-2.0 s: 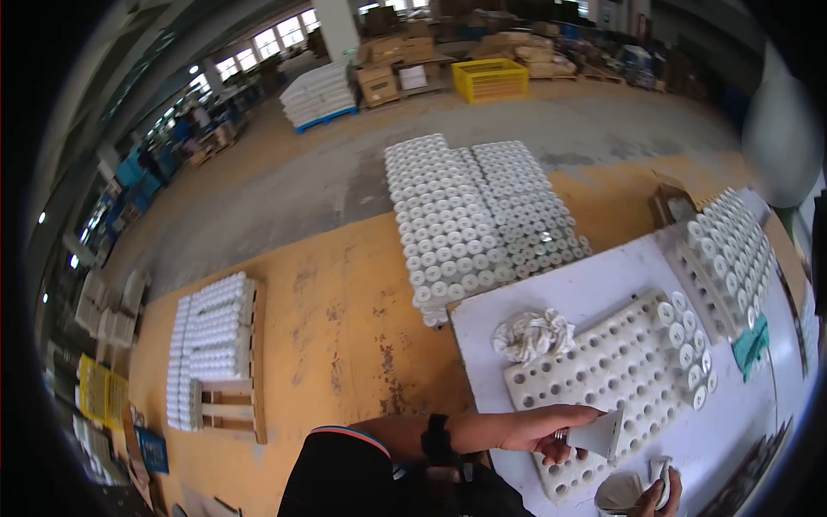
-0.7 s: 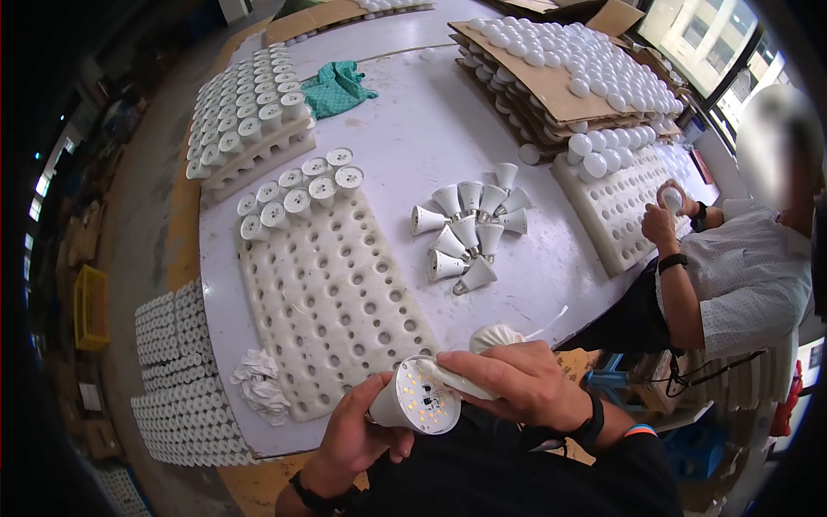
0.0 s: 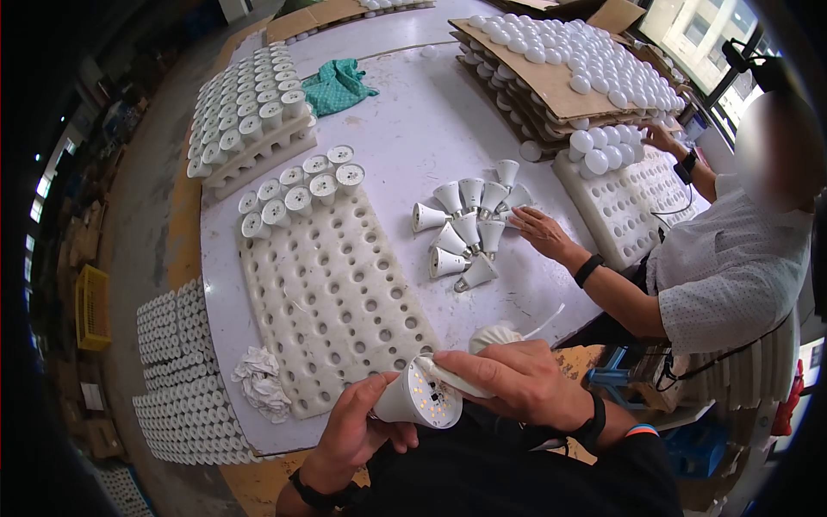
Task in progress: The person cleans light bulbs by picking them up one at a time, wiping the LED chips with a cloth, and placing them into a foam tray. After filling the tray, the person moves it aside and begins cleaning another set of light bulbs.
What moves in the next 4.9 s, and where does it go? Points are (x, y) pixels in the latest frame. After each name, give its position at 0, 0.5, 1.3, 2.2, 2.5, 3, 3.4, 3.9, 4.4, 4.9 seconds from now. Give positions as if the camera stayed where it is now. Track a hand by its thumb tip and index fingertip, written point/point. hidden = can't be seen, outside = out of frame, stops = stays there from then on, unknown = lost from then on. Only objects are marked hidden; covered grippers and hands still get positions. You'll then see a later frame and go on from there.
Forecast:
white cloth-like squeeze bag: (481, 366) (487, 366) (486, 371) (580, 328) (521, 302) (431, 276) (466, 298) (518, 350) (519, 365) (520, 362)
white LED bulb body: (416, 397) (416, 392) (411, 391) (502, 293) (508, 280) stops
white LED bulb body: (256, 227) (256, 227) (256, 227) (256, 227) (256, 227) (250, 227) (318, 283) (447, 378) (455, 392) (466, 380)
left hand: (370, 376)/(414, 383) (368, 390)/(397, 368) (391, 418)/(369, 358) (486, 294)/(482, 290) (370, 268)/(374, 269) (266, 230)/(257, 226) (288, 284)/(326, 285) (399, 349)/(445, 364) (408, 362)/(448, 377) (415, 381)/(433, 358)
right hand: (461, 386)/(446, 351) (470, 383)/(461, 357) (461, 391)/(474, 372) (567, 326)/(568, 309) (515, 300)/(517, 282) (436, 272)/(433, 248) (456, 313)/(447, 277) (497, 369)/(494, 333) (502, 387)/(492, 348) (503, 379)/(504, 358)

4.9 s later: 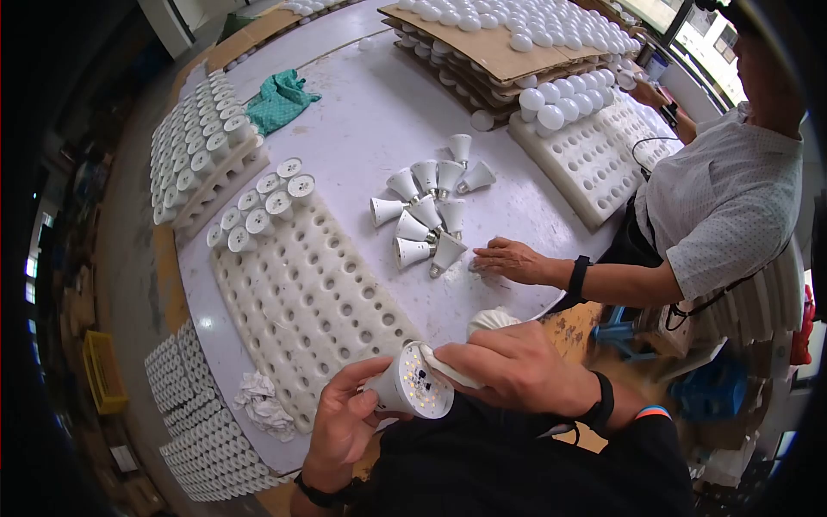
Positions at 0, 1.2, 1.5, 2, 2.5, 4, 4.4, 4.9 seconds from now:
white cloth-like squeeze bag: (473, 354) (507, 334) (561, 302) (441, 326) (295, 337) (346, 274) (391, 331) (407, 350)
white LED bulb body: (411, 383) (438, 310) (484, 292) (437, 283) (337, 262) hidden hidden hidden
white LED bulb body: (242, 240) (242, 240) (242, 240) (242, 240) (242, 240) (264, 328) (333, 361) (354, 380)
left hand: (367, 388)/(386, 361) (397, 328)/(408, 306) (465, 292)/(469, 293) (466, 376)/(463, 308) (306, 338)/(317, 328) (242, 330)/(282, 319) (303, 363)/(347, 343) (317, 366)/(365, 366)
right hand: (460, 373)/(452, 354) (484, 352)/(484, 335) (540, 312)/(538, 294) (406, 251)/(385, 268) (251, 307)/(269, 280) (337, 288)/(326, 261) (381, 353)/(360, 314) (401, 368)/(375, 335)

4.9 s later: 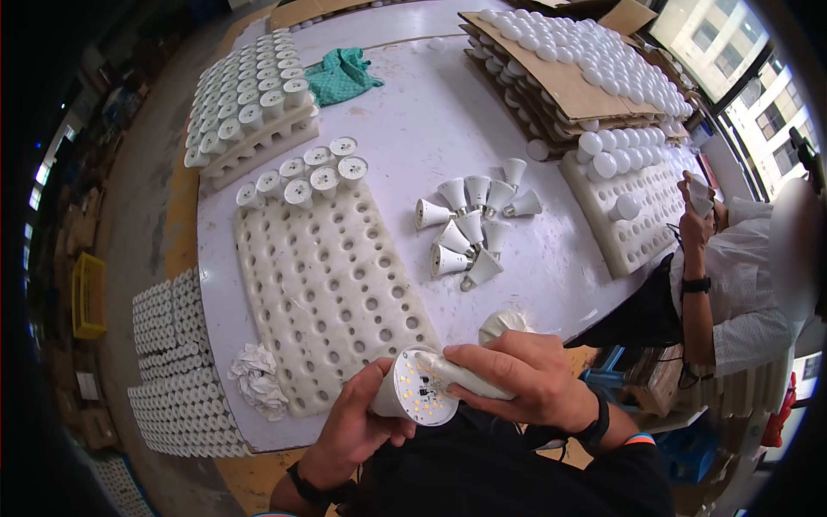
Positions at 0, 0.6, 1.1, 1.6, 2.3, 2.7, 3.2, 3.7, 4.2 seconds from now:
white cloth-like squeeze bag: (481, 367) (481, 375) (489, 375) (495, 386) (581, 319) (552, 289) (513, 260) (535, 326) (533, 372)
white LED bulb body: (415, 388) (422, 397) (434, 391) (450, 393) (499, 316) (485, 260) (485, 260) hidden hidden
white LED bulb body: (298, 194) (298, 194) (298, 194) (298, 194) (298, 194) (298, 194) (289, 191) (430, 335) (458, 392)
left hand: (363, 364)/(410, 371) (376, 371)/(415, 375) (381, 402)/(390, 361) (404, 424)/(377, 358) (471, 318)/(478, 319) (425, 265)/(423, 255) (304, 193)/(291, 188) (376, 320)/(424, 332) (413, 362)/(456, 379)
right hand: (463, 382)/(458, 348) (465, 392)/(459, 357) (474, 389)/(483, 371) (479, 401)/(496, 378) (564, 320)/(562, 303) (542, 286)/(543, 273) (503, 268)/(500, 237) (514, 348)/(517, 304) (526, 389)/(514, 354)

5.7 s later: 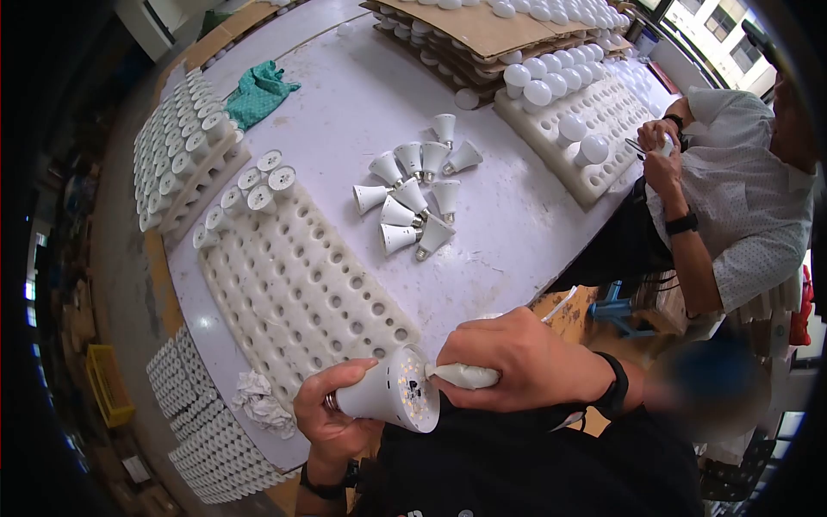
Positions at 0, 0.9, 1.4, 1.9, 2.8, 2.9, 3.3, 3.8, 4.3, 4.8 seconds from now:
white cloth-like squeeze bag: (468, 374) (447, 245) (421, 233) (474, 289) (485, 346) (488, 346) (498, 345) (519, 325) (529, 275) (412, 230)
white LED bulb body: (388, 390) (384, 227) hidden hidden hidden hidden hidden hidden hidden hidden
white LED bulb body: (261, 199) (261, 199) (254, 206) (389, 322) (423, 379) (421, 379) (416, 373) (418, 333) (444, 266) (459, 255)
left hand: (397, 415)/(329, 362) (308, 238)/(308, 232) (255, 204)/(253, 201) (334, 313)/(386, 317) (366, 362)/(419, 360) (366, 371)/(411, 358) (397, 405)/(382, 352) (408, 357)/(386, 306) (434, 272)/(430, 262) (290, 195)/(274, 184)
right hand: (443, 390)/(459, 364) (435, 249)/(424, 233) (402, 250)/(393, 232) (455, 314)/(438, 264) (470, 365)/(450, 336) (472, 363)/(458, 334) (475, 366)/(483, 348) (489, 348)/(489, 330) (517, 265)/(512, 246) (409, 224)/(411, 217)

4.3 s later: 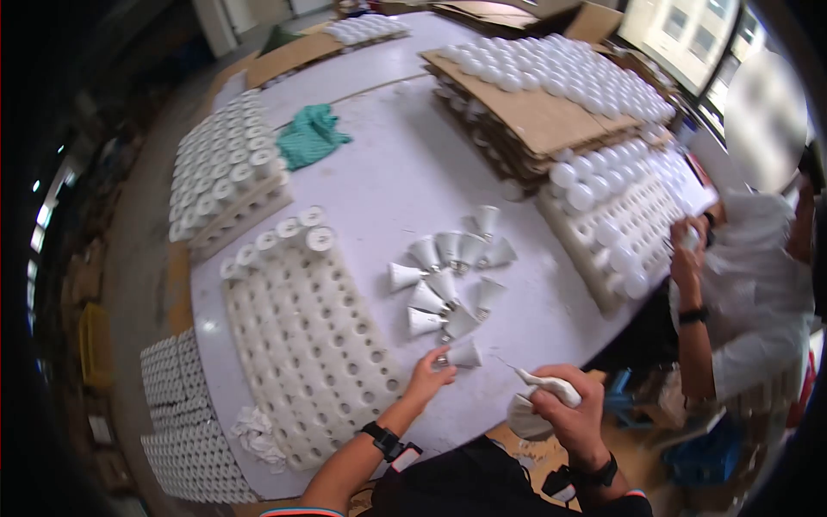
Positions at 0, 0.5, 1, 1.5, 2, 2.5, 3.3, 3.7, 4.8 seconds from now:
white cloth-like squeeze bag: (540, 403) (446, 345) (482, 366) (503, 436) (502, 461) (508, 469) (532, 449) (590, 416) (480, 421)
white LED bulb body: (461, 354) (478, 346) (478, 346) hidden hidden hidden hidden hidden hidden
white LED bulb body: (320, 239) (319, 242) (345, 333) (437, 449) (444, 479) (443, 485) (454, 454) (479, 355) hidden
left hand: (453, 363)/(450, 351) (328, 258)/(313, 241) (310, 322)/(361, 350) (391, 426)/(435, 439) (405, 451)/(442, 469) (403, 486)/(423, 459) (423, 461)/(423, 447) (464, 367)/(462, 357) unknown
right hand: (532, 394)/(532, 376) (445, 340)/(447, 331) (460, 377)/(460, 352) (481, 452)/(479, 429) (481, 473)/(475, 458) (491, 482)/(494, 472) (510, 460)/(508, 445) (582, 403)/(571, 398) (468, 406)/(465, 388)

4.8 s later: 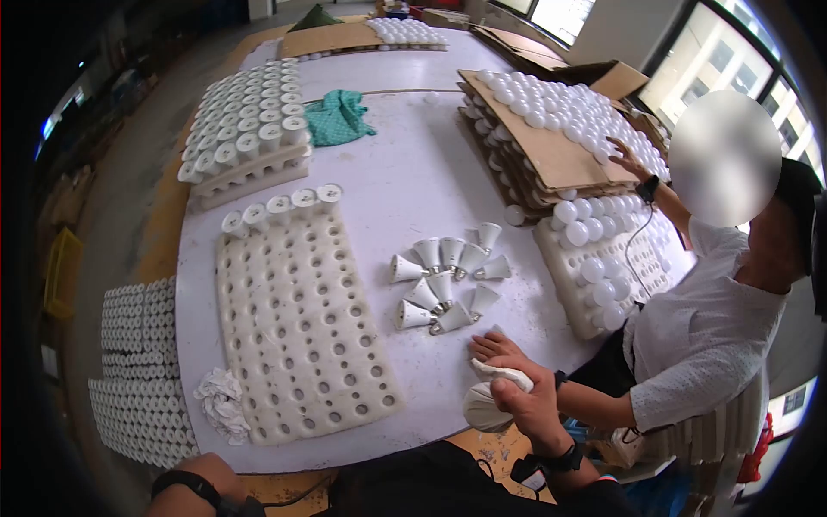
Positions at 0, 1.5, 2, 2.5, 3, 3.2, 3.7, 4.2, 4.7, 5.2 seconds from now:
white cloth-like squeeze bag: (494, 396) (500, 386) (495, 406) (495, 408) (495, 417) (491, 428) (547, 398) (481, 342) (469, 309) (512, 378)
white LED bulb body: (234, 224) (391, 398) (430, 420) (429, 423) (438, 420) (433, 424) (451, 378) (455, 334) stops
white LED bulb body: (256, 215) (256, 215) (256, 215) (256, 215) (256, 215) (256, 215) (256, 215) (256, 215) (255, 219) (421, 378)
right hand: (488, 379)/(480, 366) (474, 399)/(479, 369) (472, 420)/(476, 389) (474, 423)/(476, 397) (475, 429)/(487, 417) (470, 434)/(486, 423) (532, 400)/(532, 381) (481, 330)/(483, 323) (455, 325)/(454, 298) (487, 397)/(493, 364)

